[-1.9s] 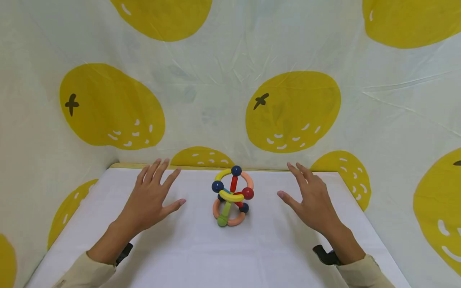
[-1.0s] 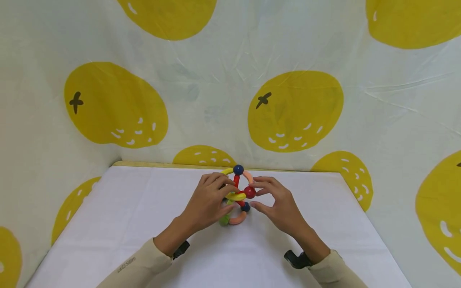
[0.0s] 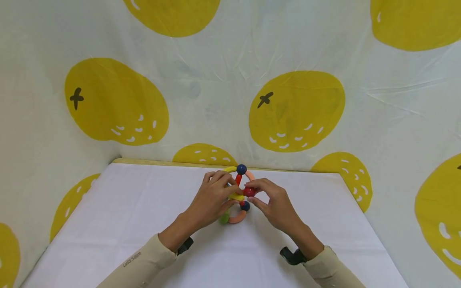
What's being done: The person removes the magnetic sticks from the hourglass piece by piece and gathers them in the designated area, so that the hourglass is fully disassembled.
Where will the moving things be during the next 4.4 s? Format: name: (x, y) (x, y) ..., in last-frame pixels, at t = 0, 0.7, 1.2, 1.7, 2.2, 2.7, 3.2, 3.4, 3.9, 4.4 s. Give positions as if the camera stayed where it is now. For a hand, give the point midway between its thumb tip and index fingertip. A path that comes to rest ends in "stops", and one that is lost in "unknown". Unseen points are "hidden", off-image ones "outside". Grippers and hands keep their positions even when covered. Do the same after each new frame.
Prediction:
yellow curved magnetic stick: (236, 197) (226, 192) (225, 194) (221, 196) (214, 198) (191, 202) (161, 210) (144, 215) (111, 234) (109, 238)
left hand: (244, 200) (233, 193) (230, 194) (228, 193) (221, 195) (199, 198) (169, 207) (152, 213) (120, 231) (117, 236)

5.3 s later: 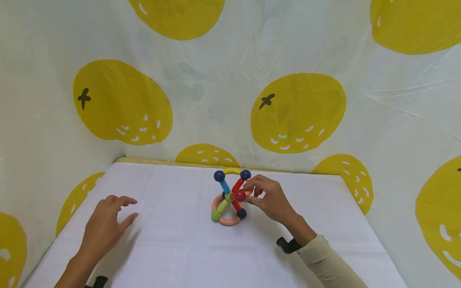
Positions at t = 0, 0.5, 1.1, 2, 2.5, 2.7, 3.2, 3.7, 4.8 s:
red magnetic ball: (241, 195) (233, 194) (232, 194) (227, 192) (215, 185) (207, 183) (181, 178) (167, 177) hidden
left hand: (139, 212) (213, 200) (240, 198) (235, 194) (223, 185) (214, 182) (187, 177) (172, 176) (173, 171)

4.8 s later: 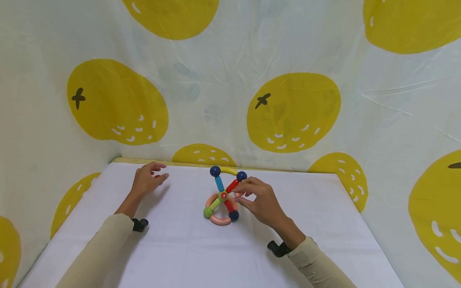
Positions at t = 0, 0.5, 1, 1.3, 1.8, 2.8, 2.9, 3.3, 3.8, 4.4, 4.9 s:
red straight magnetic stick: (224, 195) (224, 195) (224, 195) (224, 195) (224, 195) (225, 198) (225, 197) (228, 195) (243, 195) (277, 198) (297, 210)
dark blue magnetic ball: (215, 171) (215, 171) (215, 171) (214, 175) (211, 178) (209, 182) stops
left hand: (170, 171) (209, 162) (230, 165) (231, 167) (228, 168) stops
right hand: (238, 197) (238, 197) (238, 198) (238, 197) (240, 197) (227, 199) (227, 198) (227, 198) (244, 198) (280, 203) (302, 216)

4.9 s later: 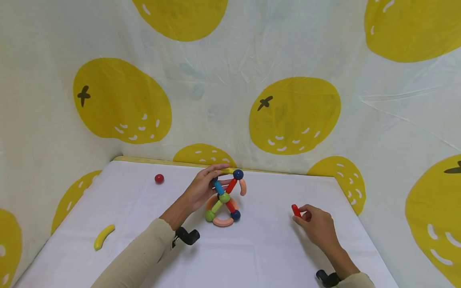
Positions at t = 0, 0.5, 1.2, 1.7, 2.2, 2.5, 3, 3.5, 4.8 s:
red straight magnetic stick: (297, 211) (306, 221) hidden hidden hidden hidden hidden hidden hidden
left hand: (228, 170) (230, 170) (231, 169) (231, 169) (230, 168) (229, 168) (226, 175) (248, 195) (245, 187)
right hand: (302, 217) (312, 227) (286, 199) (253, 173) (242, 171) (239, 171) stops

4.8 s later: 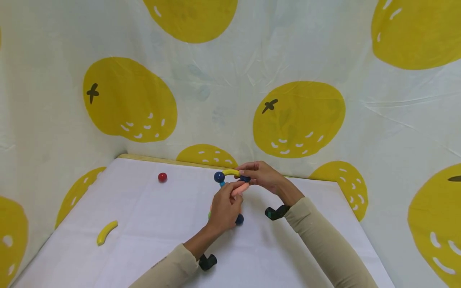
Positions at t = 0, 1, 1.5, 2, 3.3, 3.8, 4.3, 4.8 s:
pink curved magnetic stick: (241, 189) (215, 200) (168, 210) (133, 224) (129, 227) stops
left hand: (248, 188) (221, 201) (171, 211) (140, 223) (222, 178) (231, 176) stops

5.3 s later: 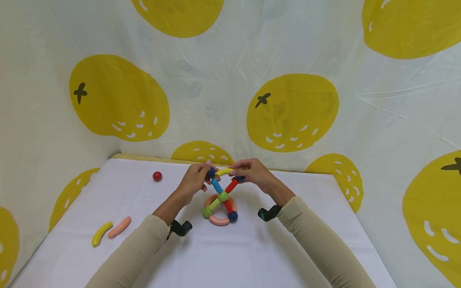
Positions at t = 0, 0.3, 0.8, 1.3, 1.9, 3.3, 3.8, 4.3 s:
dark blue magnetic ball: (210, 173) (207, 168) (189, 164) (161, 161) (145, 172) (153, 175) stops
left hand: (219, 166) (217, 164) (198, 164) (167, 161) (150, 174) (210, 168) (234, 177) (233, 177)

